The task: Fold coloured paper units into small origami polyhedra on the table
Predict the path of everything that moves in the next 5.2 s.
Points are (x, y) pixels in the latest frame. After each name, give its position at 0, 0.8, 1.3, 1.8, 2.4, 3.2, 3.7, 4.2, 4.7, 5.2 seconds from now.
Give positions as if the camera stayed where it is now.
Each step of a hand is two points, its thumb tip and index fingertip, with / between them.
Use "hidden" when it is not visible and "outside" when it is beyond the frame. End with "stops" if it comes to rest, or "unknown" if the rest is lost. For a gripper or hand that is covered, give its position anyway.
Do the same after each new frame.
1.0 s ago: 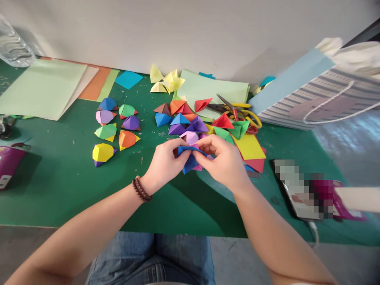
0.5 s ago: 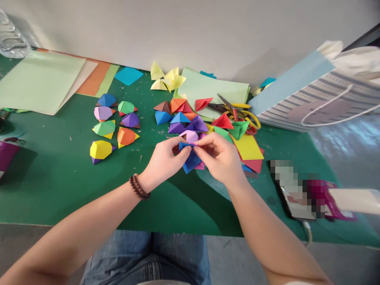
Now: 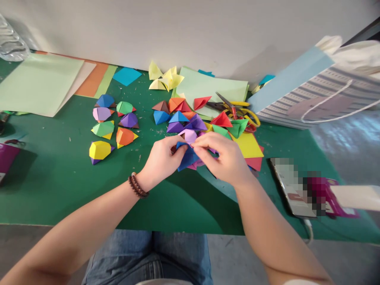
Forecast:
left hand: (185, 148)/(189, 151) (184, 150)/(190, 153) (186, 142)/(186, 148) (182, 145)/(184, 149) (186, 148)/(194, 148) (188, 146)/(196, 146) (187, 146)/(192, 147) (184, 140)/(186, 144) (188, 140)/(188, 146) (189, 143)/(189, 150)
right hand: (195, 148)/(194, 153) (191, 149)/(196, 153) (196, 143)/(194, 148) (193, 144)/(191, 148) (203, 148)/(198, 158) (207, 144)/(199, 153) (204, 143)/(197, 153) (197, 140)/(194, 140) (197, 140)/(191, 142) (196, 141)/(189, 141)

